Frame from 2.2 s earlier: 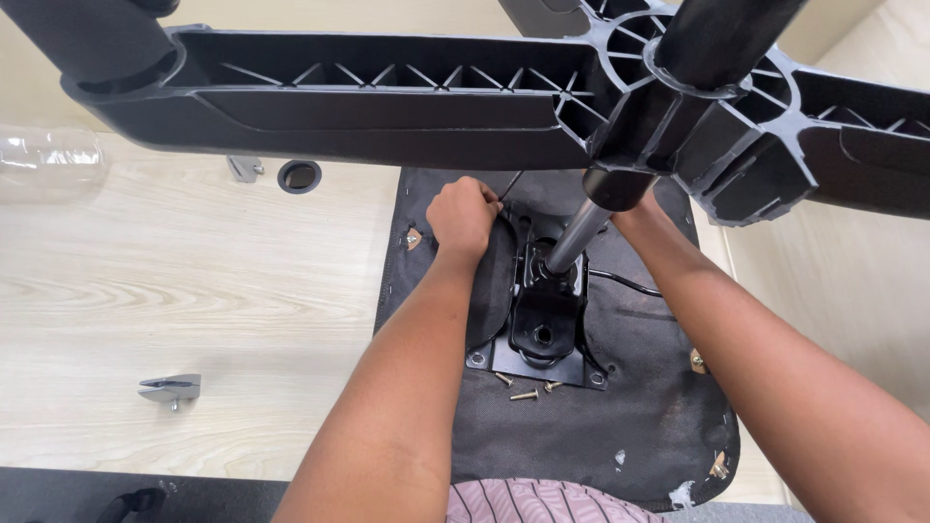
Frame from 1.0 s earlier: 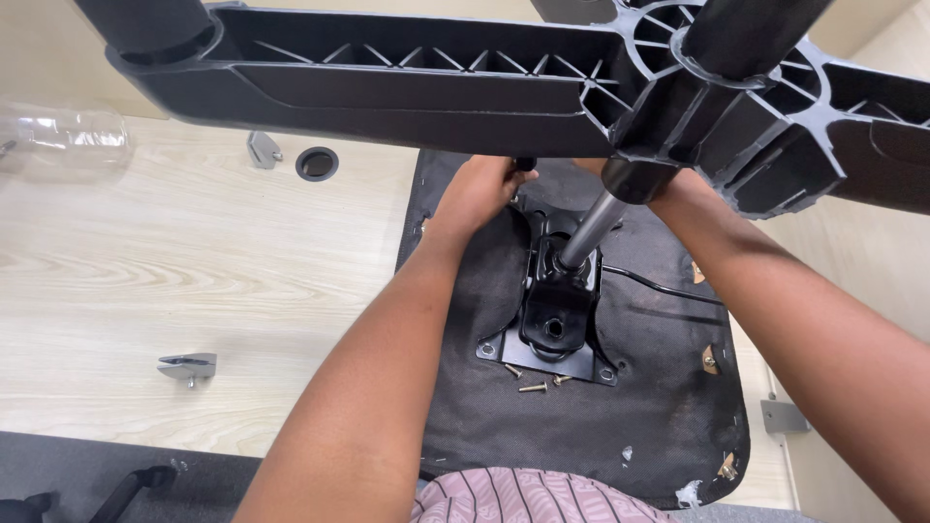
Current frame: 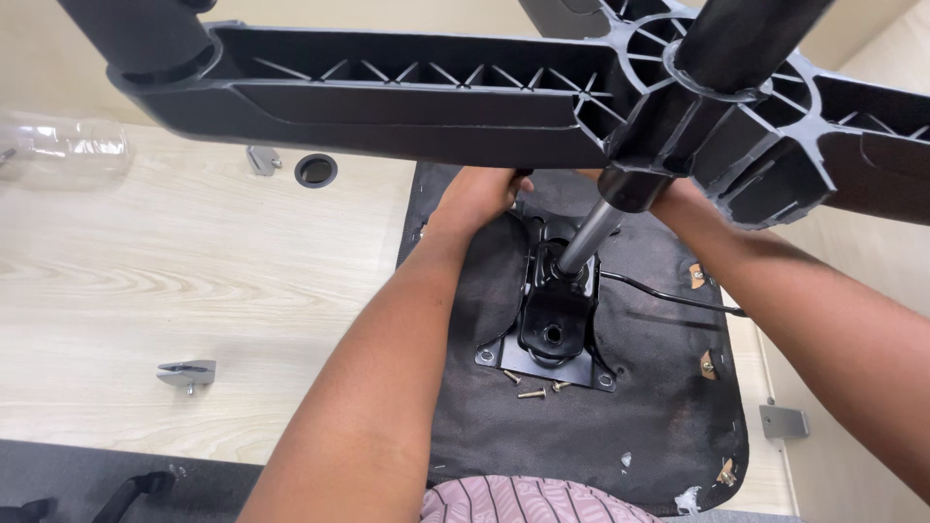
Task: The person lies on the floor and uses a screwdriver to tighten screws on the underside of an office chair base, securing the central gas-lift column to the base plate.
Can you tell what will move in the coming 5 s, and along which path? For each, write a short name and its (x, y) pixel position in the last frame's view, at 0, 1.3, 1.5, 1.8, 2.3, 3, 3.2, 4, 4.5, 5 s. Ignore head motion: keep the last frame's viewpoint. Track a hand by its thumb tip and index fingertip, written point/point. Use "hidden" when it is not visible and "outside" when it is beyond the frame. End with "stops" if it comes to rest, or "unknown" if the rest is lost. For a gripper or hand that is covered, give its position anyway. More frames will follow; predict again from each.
black-handled screwdriver: (520, 174) (523, 169) (499, 173) (458, 180) (486, 201) (484, 197) (485, 191) (475, 176) stops
left hand: (514, 185)/(521, 177) (539, 166)/(539, 155) (537, 162)/(536, 155) (472, 177)/(464, 189) (498, 226)/(472, 223) (493, 214)/(471, 221) (483, 194)/(467, 207) (496, 166)/(477, 152) (498, 166)/(475, 153) (503, 165)/(483, 157)
right hand: (606, 162)/(605, 163) (600, 152)/(608, 146) (620, 146)/(603, 162) (612, 186)/(597, 235) (622, 186)/(608, 231) (628, 180)/(610, 230) (628, 178)/(611, 230) (621, 179)/(605, 232) (569, 186)/(551, 196) (547, 206)/(539, 198)

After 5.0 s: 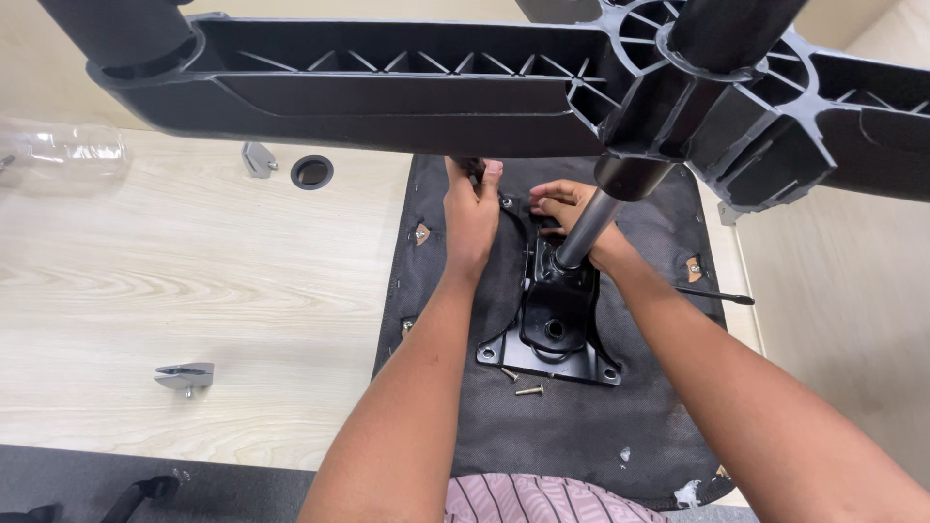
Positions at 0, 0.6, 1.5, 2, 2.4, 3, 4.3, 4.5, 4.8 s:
black-handled screwdriver: (472, 171) (501, 169) (493, 169) hidden hidden hidden (503, 170) stops
left hand: (496, 160)/(476, 152) (528, 167)/(518, 165) (527, 164)/(521, 166) (526, 159)/(516, 166) (534, 159)/(531, 158) (516, 158)/(516, 169) (538, 169)/(532, 165) (535, 169)/(525, 165) (513, 163)/(503, 162)
right hand: (541, 201)/(533, 193) (518, 194)/(513, 180) (517, 195)/(510, 188) (515, 200)/(513, 191) (524, 196)/(526, 194) (524, 192)/(518, 187) (526, 199)/(523, 189) (524, 196)/(517, 181) (511, 198)/(509, 186)

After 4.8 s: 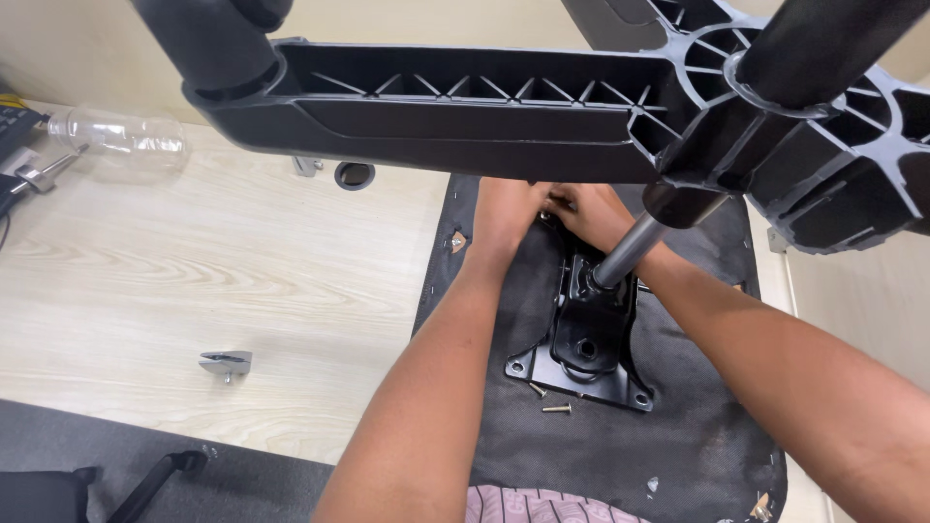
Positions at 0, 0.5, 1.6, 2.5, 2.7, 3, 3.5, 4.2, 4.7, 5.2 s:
black-handled screwdriver: (553, 188) (557, 190) (502, 229) (493, 268) stops
left hand: (552, 174)/(541, 172) (574, 188)/(568, 179) (517, 226)/(500, 231) (554, 263)/(540, 270) (571, 269)/(552, 286) (585, 301)/(549, 277) (603, 323)/(556, 280) (604, 328)/(558, 324) (600, 335)/(555, 314) (595, 330)/(539, 317)
right hand: (547, 208)/(545, 196) (561, 210)/(559, 201) (552, 216)/(555, 215) (551, 215)/(553, 205) (550, 210)/(554, 206) (551, 217)/(555, 210) (562, 209)/(558, 203) (561, 213)/(572, 214) stops

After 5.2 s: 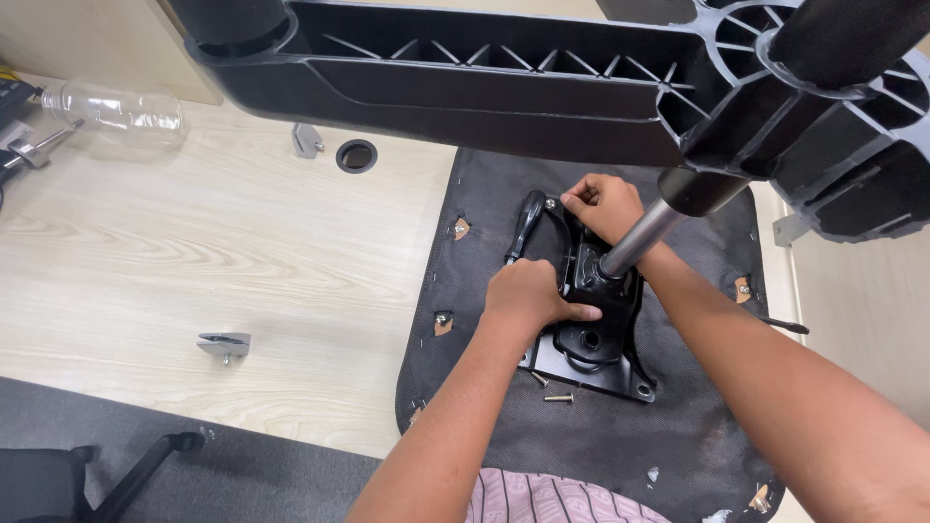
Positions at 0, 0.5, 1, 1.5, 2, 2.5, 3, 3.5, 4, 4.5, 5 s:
black-handled screwdriver: (516, 250) (531, 248) (569, 214) (611, 183) (613, 179) (610, 175) (591, 176) (591, 177) (593, 172) (587, 172) (583, 175)
left hand: (599, 321)/(543, 306) (529, 253)/(502, 251) (557, 223)/(542, 219) (541, 210)/(539, 192) (545, 207)/(550, 199) (546, 205)/(549, 198) (556, 195)/(560, 185) (569, 187)/(565, 186) (558, 189)/(562, 184) (567, 185)/(563, 187) (565, 220)/(547, 189)
right hand: (567, 198)/(574, 200) (579, 198)/(580, 202) (577, 175)/(577, 175) (669, 164)/(671, 157) (638, 161)/(633, 168) (636, 159)/(631, 171) (621, 176)/(608, 160) (609, 170)/(595, 149) (635, 141)/(612, 132) (607, 146)/(609, 135) (603, 142)/(606, 135)

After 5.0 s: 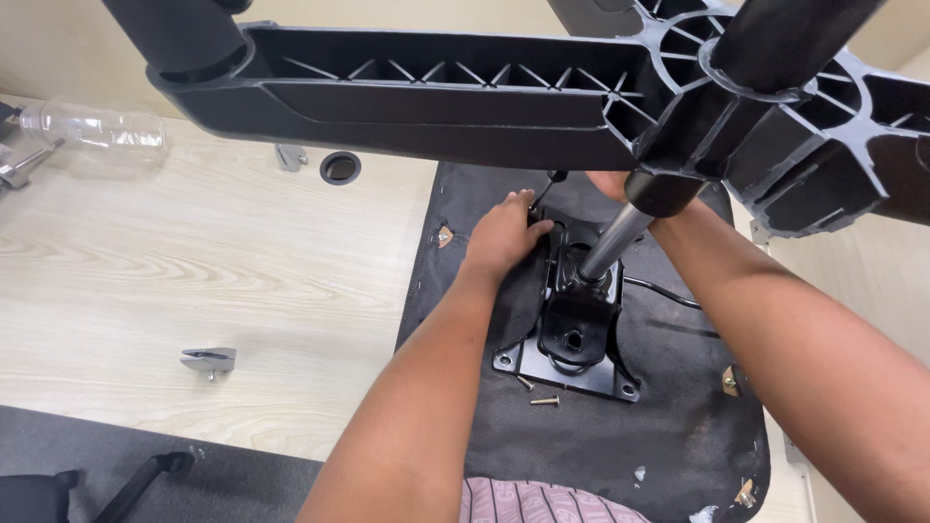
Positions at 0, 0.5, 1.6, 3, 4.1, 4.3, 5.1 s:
left hand: (545, 222)/(527, 193) (540, 257)/(515, 219) (541, 258)/(525, 226) (553, 200)/(549, 166) (563, 173)/(563, 162) (565, 173)/(564, 161) (556, 158)/(551, 156)
right hand: (580, 145)/(583, 138) (579, 148)/(583, 144) (575, 138)/(581, 145) (612, 163)/(622, 185) (582, 160)/(593, 180) (591, 164)/(600, 170) (597, 145)/(608, 164)

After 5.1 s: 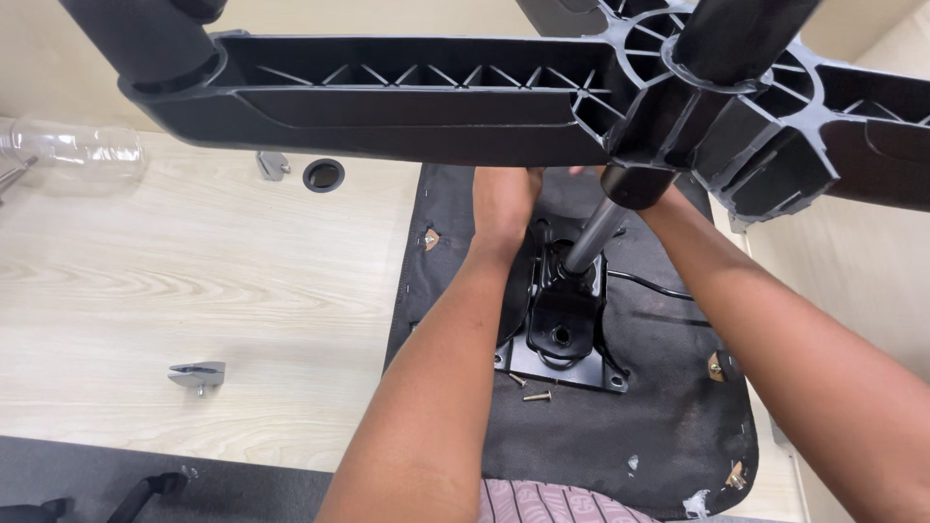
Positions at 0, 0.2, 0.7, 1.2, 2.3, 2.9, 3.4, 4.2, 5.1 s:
left hand: (541, 159)/(536, 157) (548, 167)/(541, 150) (536, 174)/(545, 166) (544, 177)/(546, 162) (549, 175)/(547, 167) (560, 174)/(559, 166) (554, 170)/(553, 162) (547, 180)/(545, 167) (558, 170)/(558, 161)
right hand: (582, 146)/(593, 164) (584, 145)/(595, 163) (581, 148)/(592, 164) (585, 153)/(595, 168) (580, 145)/(590, 157) (600, 162)/(610, 177) (605, 162)/(608, 167) (568, 165)/(567, 162) (623, 158)/(623, 156)

